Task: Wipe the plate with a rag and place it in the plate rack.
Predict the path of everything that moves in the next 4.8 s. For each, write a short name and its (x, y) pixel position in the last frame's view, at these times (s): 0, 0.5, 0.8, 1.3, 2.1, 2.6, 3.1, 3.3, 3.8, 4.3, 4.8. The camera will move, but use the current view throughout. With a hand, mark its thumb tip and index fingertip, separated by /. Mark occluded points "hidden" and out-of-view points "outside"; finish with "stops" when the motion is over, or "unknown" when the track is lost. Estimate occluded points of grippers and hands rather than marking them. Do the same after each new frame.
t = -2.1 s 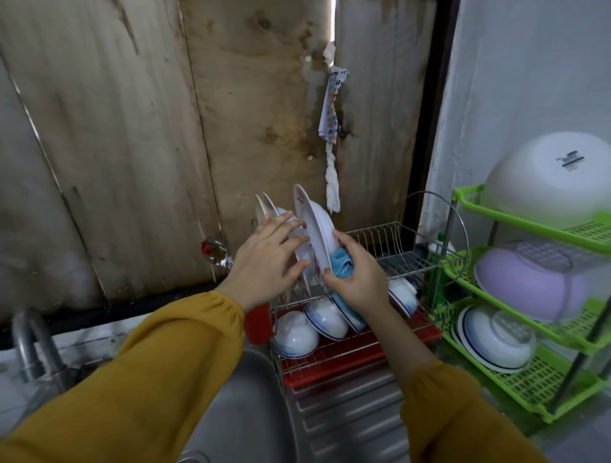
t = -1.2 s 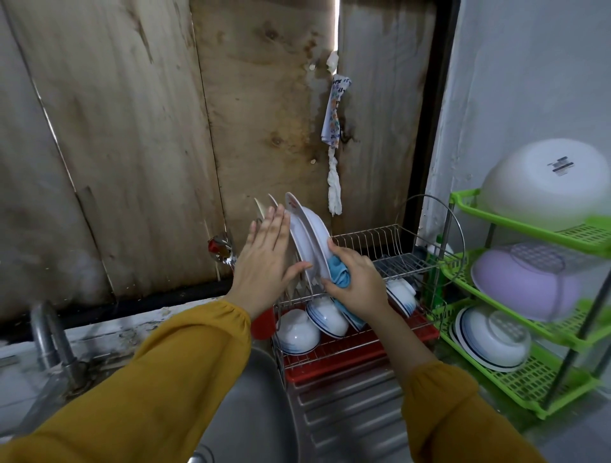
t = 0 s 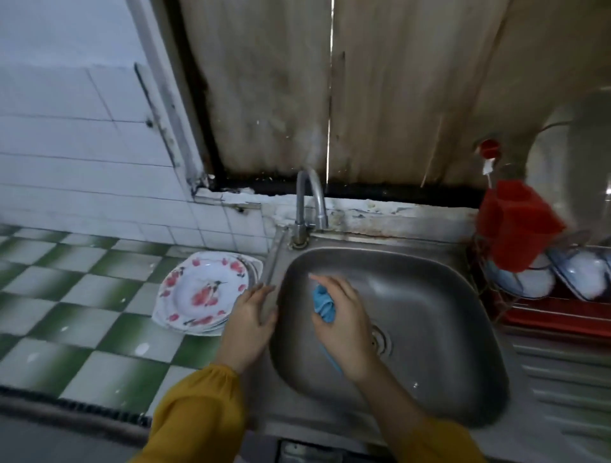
blue rag: (324, 304) (204, 289) (205, 312) (206, 317) (194, 300) (209, 271) (155, 230) (198, 222) (244, 229) (219, 255) (189, 289)
white plate with red roses: (203, 291) (203, 291) (205, 293) (203, 295) (191, 290) (200, 283) (198, 278) (216, 274) (249, 278) (259, 275) (253, 275)
left hand: (276, 307)/(272, 289) (192, 319)/(195, 306) (192, 326)/(196, 317) (184, 325)/(194, 310) (167, 313)/(181, 308) (158, 274)/(167, 263) (134, 245)/(133, 225) (142, 252)/(141, 232) (170, 261)/(165, 241) (164, 260)/(167, 239) (159, 259)/(159, 239)
right hand: (316, 316)/(309, 276) (194, 295)/(194, 278) (202, 316)/(207, 304) (204, 323)/(207, 312) (189, 301)/(180, 289) (204, 258)/(230, 245) (144, 219)/(156, 217) (184, 205)/(196, 205) (237, 205)/(245, 190) (209, 257)/(216, 212) (182, 298)/(188, 242)

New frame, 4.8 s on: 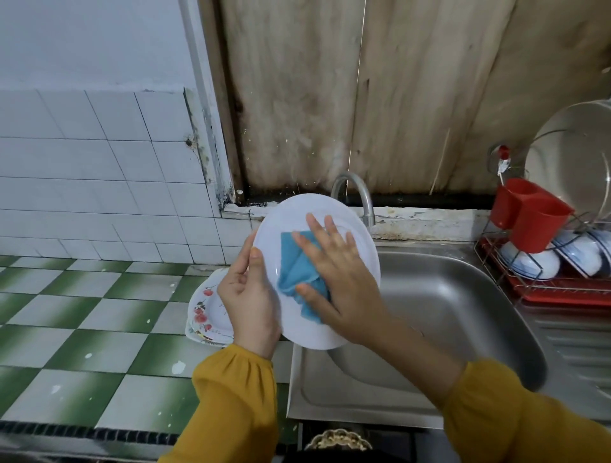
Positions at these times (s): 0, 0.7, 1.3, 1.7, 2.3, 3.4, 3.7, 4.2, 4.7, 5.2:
blue rag: (300, 271) (315, 226) (317, 284) (345, 260) (350, 239) (335, 225) (324, 212) (270, 254) (304, 275) (332, 244)
white plate with red roses: (315, 271) (318, 273) (307, 257) (286, 248) (285, 259) (293, 268) (294, 275) (299, 269) (276, 269) (291, 280)
left hand: (256, 251)/(254, 232) (281, 239)/(283, 218) (248, 238)/(244, 216) (213, 246)/(208, 227) (218, 243)/(206, 218) (248, 251)/(245, 227) (260, 253)/(262, 229) (242, 250)/(240, 227) (215, 251)/(210, 234) (232, 258)/(228, 235)
right hand: (296, 278)/(294, 230) (306, 221)/(312, 198) (302, 297)/(304, 264) (349, 254)/(355, 227) (352, 215)/(348, 202) (333, 203)/(333, 191) (320, 198)/(330, 180) (258, 269)/(262, 221) (301, 275)/(293, 234) (334, 223)/(344, 200)

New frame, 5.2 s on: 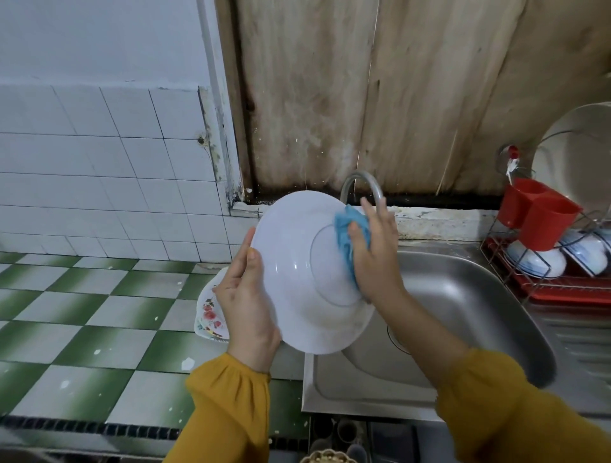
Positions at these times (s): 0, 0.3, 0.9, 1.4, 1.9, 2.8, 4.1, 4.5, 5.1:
blue rag: (349, 239) (282, 244) (351, 242) (321, 220) (306, 212) (340, 225) (330, 228) (354, 241) (400, 240)
white plate with red roses: (312, 272) (316, 269) (281, 251) (318, 291) (310, 282) (323, 282) (308, 278) (305, 276) (323, 274)
left hand: (255, 250)/(252, 228) (259, 254)/(256, 231) (206, 255)/(204, 235) (276, 252)/(277, 233) (269, 249)/(269, 228) (279, 248)/(284, 223) (255, 255)/(256, 234) (249, 256)/(247, 234) (264, 290)/(280, 280)
right hand: (353, 217)/(361, 196) (273, 249)/(281, 210) (355, 236)/(363, 206) (322, 214)/(324, 183) (301, 216)/(312, 176) (342, 222)/(339, 184) (331, 226)/(342, 188) (356, 229)/(358, 213) (400, 214)/(398, 222)

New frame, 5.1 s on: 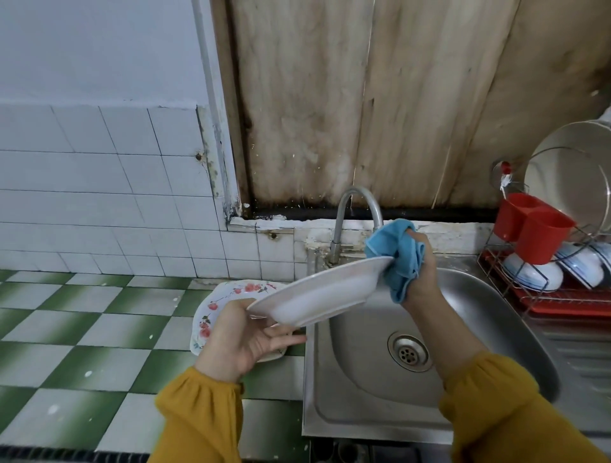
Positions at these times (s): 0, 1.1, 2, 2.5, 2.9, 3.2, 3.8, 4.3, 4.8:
blue rag: (398, 256) (284, 315) (292, 297) (286, 308) (312, 250) (325, 232) (342, 228) (334, 265) (288, 311)
white plate with red roses: (322, 291) (307, 297) (321, 300) (312, 290) (333, 307) (331, 307) (322, 303) (293, 298) (269, 292)
left hand: (262, 308)/(278, 298) (261, 276)/(253, 250) (275, 290)/(273, 260) (262, 280)/(256, 249) (278, 285)/(274, 255) (276, 286)/(272, 255) (273, 282)/(267, 254) (238, 279)/(243, 255) (202, 276)/(205, 256)
right hand: (398, 230)/(396, 238) (274, 327)/(276, 278) (280, 303)/(292, 254) (280, 323)/(283, 268) (300, 251)/(324, 205) (320, 238)/(352, 201) (342, 234)/(369, 201) (335, 266)/(352, 228) (293, 321)/(290, 280)

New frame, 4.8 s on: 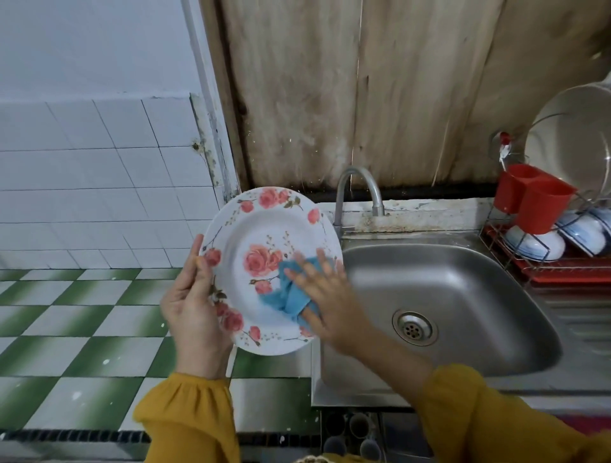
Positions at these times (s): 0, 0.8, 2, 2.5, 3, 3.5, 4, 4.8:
blue rag: (291, 290) (318, 248) (261, 294) (311, 191) (301, 257) (296, 314) (349, 284) outside
white plate with red roses: (271, 270) (279, 283) (269, 270) (285, 280) (262, 275) (290, 284) (402, 250) (599, 239)
left hand: (205, 257)/(207, 237) (225, 265)/(230, 248) (213, 257)/(200, 234) (231, 258)/(224, 237) (213, 262)/(207, 243) (233, 266)/(231, 248) (336, 230)/(347, 207) (513, 211)/(509, 192)
right hand: (297, 299)/(291, 260) (318, 255)/(327, 215) (265, 299)/(268, 250) (311, 191)/(349, 156) (302, 262)/(315, 220) (302, 317)/(296, 278) (347, 291)/(352, 243) outside

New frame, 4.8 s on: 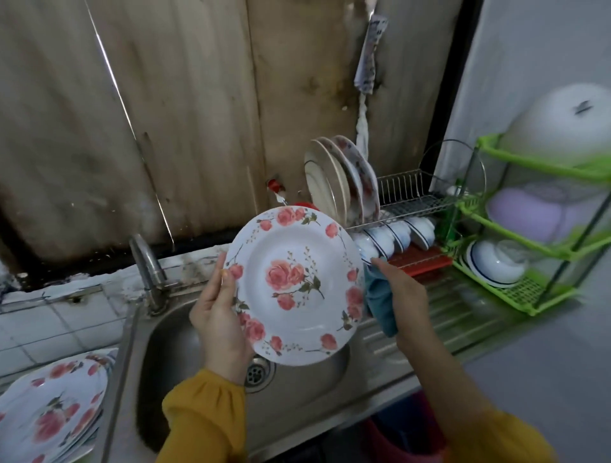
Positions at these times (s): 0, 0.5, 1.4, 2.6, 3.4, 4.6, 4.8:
blue rag: (379, 299) (451, 266) (476, 184) (396, 177) (399, 206) (43, 400) (47, 423)
white plate with red roses: (294, 285) (381, 270) (456, 226) (378, 168) (387, 163) hidden hidden
left hand: (232, 272)/(227, 254) (323, 252)/(316, 236) (393, 183)/(389, 151) (382, 188)/(367, 163) (357, 215)/(346, 182) (26, 443)/(24, 422) (37, 448)/(37, 436)
right hand: (373, 265)/(370, 262) (415, 279)/(429, 239) (472, 205)/(454, 165) (383, 195)/(384, 169) (384, 222)/(388, 190) (51, 410)/(25, 397) (45, 435)/(36, 421)

